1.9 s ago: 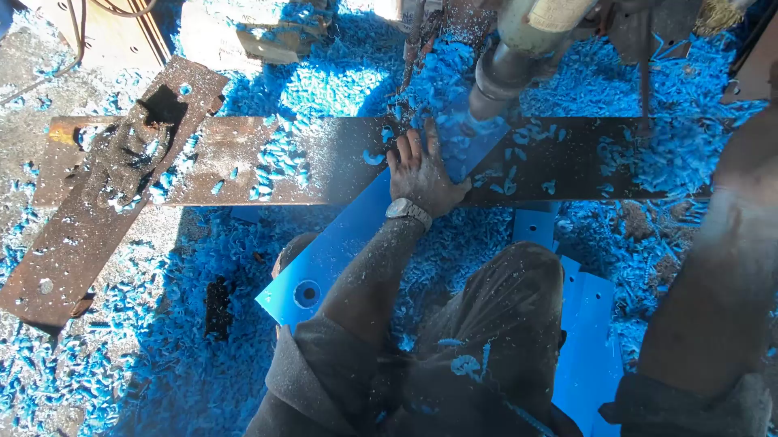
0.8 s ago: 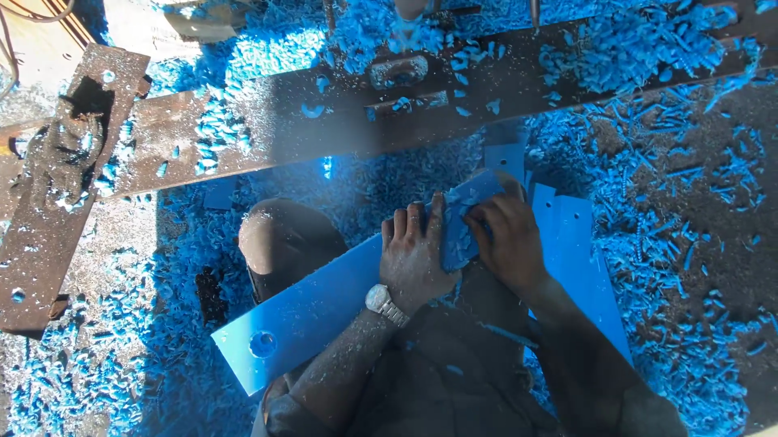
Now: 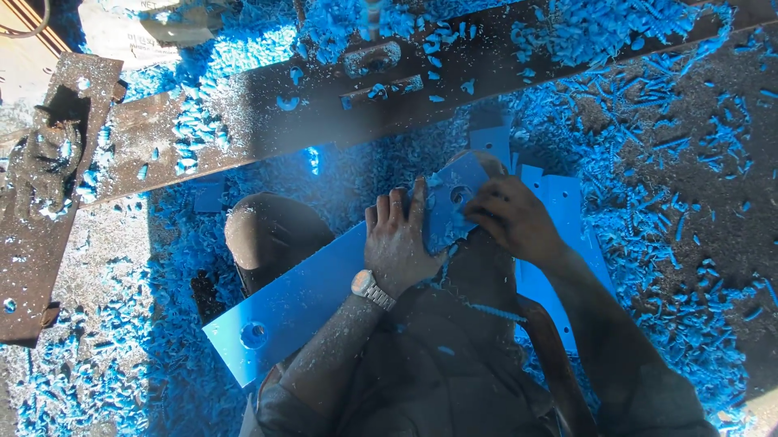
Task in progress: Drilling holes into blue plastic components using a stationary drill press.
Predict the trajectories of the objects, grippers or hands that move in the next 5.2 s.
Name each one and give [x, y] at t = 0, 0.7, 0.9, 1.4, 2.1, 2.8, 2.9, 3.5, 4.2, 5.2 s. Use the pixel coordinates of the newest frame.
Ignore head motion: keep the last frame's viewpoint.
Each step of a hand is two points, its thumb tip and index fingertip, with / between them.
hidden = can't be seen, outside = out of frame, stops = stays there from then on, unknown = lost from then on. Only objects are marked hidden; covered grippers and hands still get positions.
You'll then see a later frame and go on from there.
blue plastic plate with two holes: [357, 266] [369, 261] [373, 265] [381, 267] outside outside outside outside outside hidden
left hand: [445, 253]/[415, 177] [449, 252]/[419, 178] [452, 250]/[421, 178] [453, 255]/[426, 177] [772, 343]/outside outside outside outside/[597, 416] [592, 397]/[594, 366] [620, 271]/[586, 245]
right hand: [474, 225]/[468, 204] [477, 186]/[479, 189] [466, 202]/[474, 179] [517, 186]/[507, 214] [657, 333]/[647, 300] outside outside outside [551, 381]/[580, 378] [608, 338]/[610, 312]

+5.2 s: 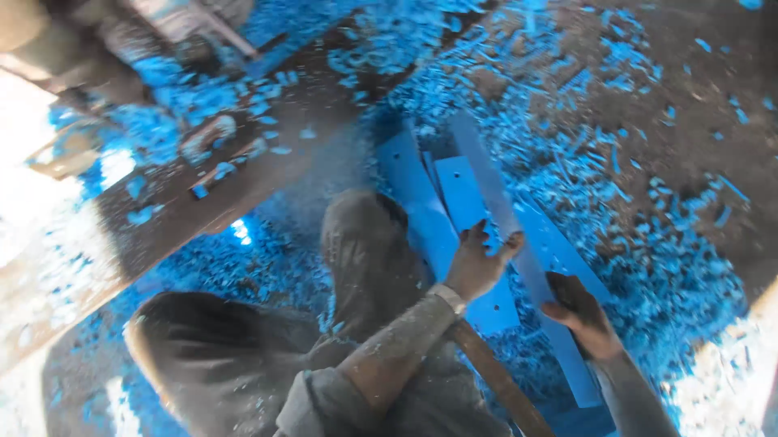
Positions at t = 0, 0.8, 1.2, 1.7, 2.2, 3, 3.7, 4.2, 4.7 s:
blue plastic plate with two holes: [525, 257] [325, 262] [241, 336] [145, 339] [214, 274] [129, 308] [169, 263] [183, 245] [186, 248]
drill press feed lever: [225, 29] [225, 29] [225, 29] [225, 29] [225, 29] [225, 29] [225, 29] [200, 25] [165, 19]
left hand: [521, 244]/[493, 224] [319, 254]/[307, 223] [194, 326]/[198, 305] [125, 323]/[99, 318] [266, 264]/[174, 232] [184, 279]/[87, 256] [219, 232]/[140, 188] [232, 189]/[154, 159] [233, 191]/[155, 160]
right hand: [545, 306]/[546, 276] [317, 347]/[328, 301] [275, 381]/[281, 363] [177, 334]/[183, 339] [251, 321]/[258, 307] [203, 210]/[186, 171] outside unknown

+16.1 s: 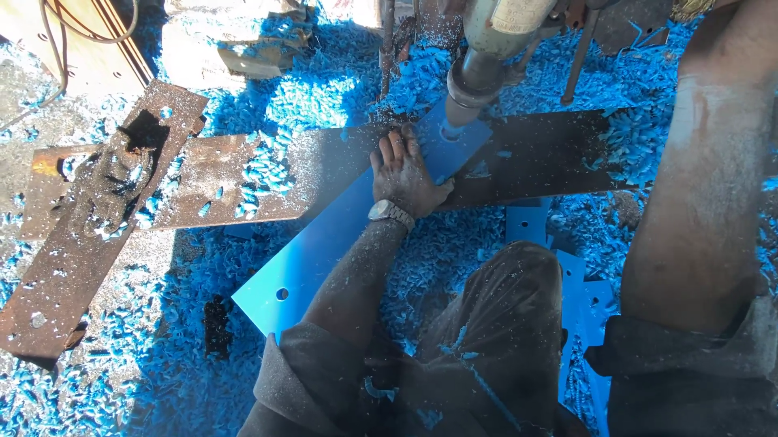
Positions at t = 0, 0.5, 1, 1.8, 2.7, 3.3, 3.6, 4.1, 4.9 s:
drill press feed lever: hidden hidden [575, 49] [571, 47] [571, 42] outside outside [705, 2] [689, 12]

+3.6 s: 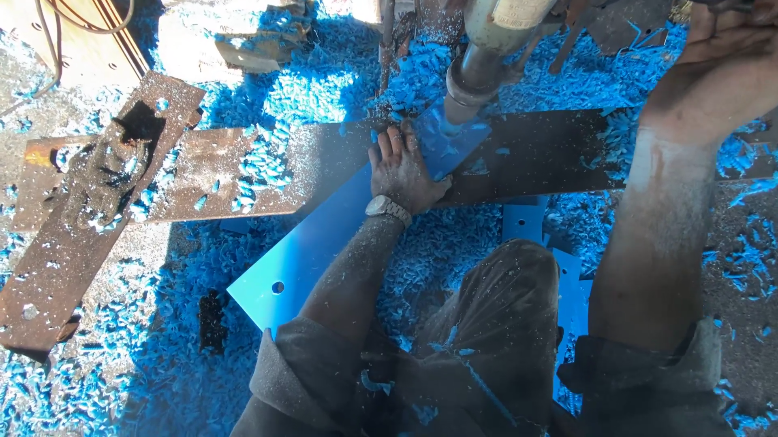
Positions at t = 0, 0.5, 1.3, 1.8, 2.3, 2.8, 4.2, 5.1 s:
blue plastic plate with two holes: [362, 209] [361, 209] [363, 217] [363, 214] [364, 215] [363, 218] [363, 215] [380, 311]
drill press feed lever: [717, 4] [708, 8] [692, 18] [690, 12] [676, 15] [665, 19] [647, 10] [590, 98]
left hand: [447, 186]/[400, 123] [447, 185]/[400, 121] [446, 184]/[398, 122] [446, 184]/[399, 121] [447, 184]/[398, 122] [447, 184]/[399, 121] [449, 183]/[399, 121] [473, 313]/[470, 244]
right hand: outside/[746, 33] outside/[742, 40] [770, 37]/[720, 59] [767, 33]/[728, 31] [757, 37]/[722, 30] [747, 43]/[725, 31] outside [500, 270]/[513, 274]

